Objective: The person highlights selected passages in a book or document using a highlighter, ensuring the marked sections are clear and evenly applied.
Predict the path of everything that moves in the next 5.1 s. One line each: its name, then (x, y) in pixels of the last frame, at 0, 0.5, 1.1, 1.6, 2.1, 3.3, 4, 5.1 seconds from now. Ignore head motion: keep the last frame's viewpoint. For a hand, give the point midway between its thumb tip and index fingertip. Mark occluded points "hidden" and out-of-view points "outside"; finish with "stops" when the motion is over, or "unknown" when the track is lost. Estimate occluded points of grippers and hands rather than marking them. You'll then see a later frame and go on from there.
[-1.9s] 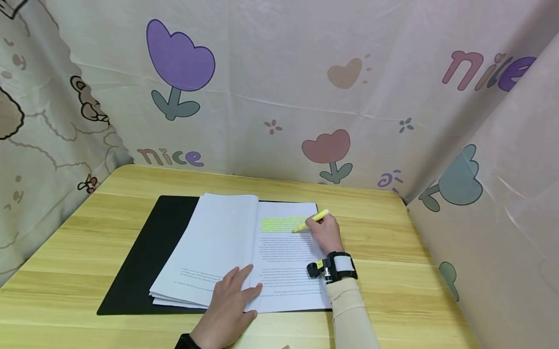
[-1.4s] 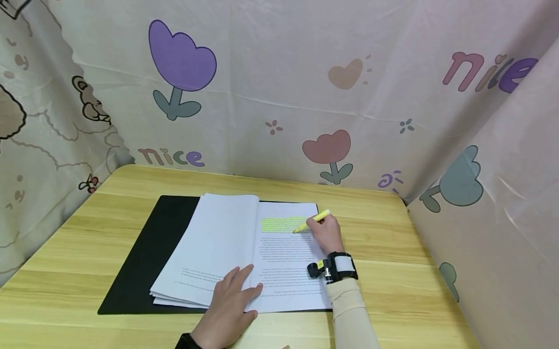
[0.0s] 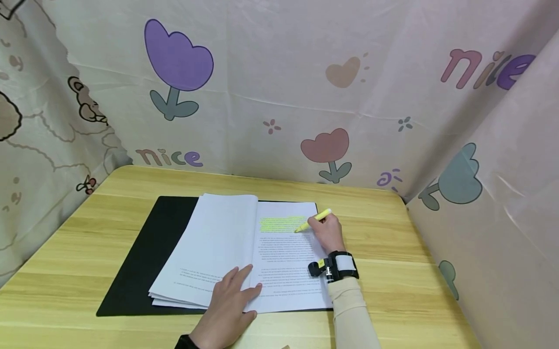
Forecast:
right hand: (306, 222) (307, 223) (309, 223) (309, 223) (311, 222) (312, 221) (314, 222) (318, 223)

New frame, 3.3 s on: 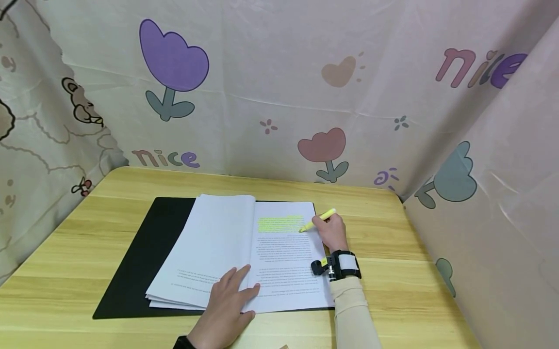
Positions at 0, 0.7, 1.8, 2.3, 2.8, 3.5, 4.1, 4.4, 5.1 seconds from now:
yellow highlighter: (318, 220) (319, 220) (322, 220) (323, 220) (324, 220) (332, 222) (315, 221) (310, 223) (308, 226)
right hand: (310, 221) (312, 221) (315, 222) (316, 222) (316, 220) (327, 223) (309, 222) (303, 224) (301, 227)

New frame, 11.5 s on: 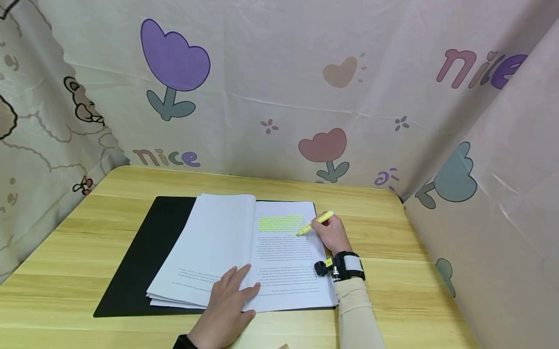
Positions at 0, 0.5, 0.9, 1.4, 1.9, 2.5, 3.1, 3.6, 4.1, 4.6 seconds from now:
yellow highlighter: (315, 223) (316, 224) (317, 223) (318, 223) (319, 223) (320, 223) (321, 223) (322, 223) (323, 223) (329, 223)
right hand: (307, 224) (308, 223) (309, 223) (310, 223) (312, 223) (313, 223) (314, 223) (315, 223) (316, 223) (323, 222)

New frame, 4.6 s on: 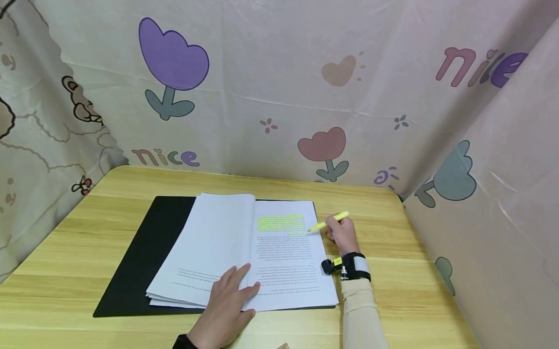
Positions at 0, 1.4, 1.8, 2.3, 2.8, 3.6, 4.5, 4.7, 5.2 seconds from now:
yellow highlighter: (328, 222) (279, 226) stops
right hand: (323, 222) (270, 227) stops

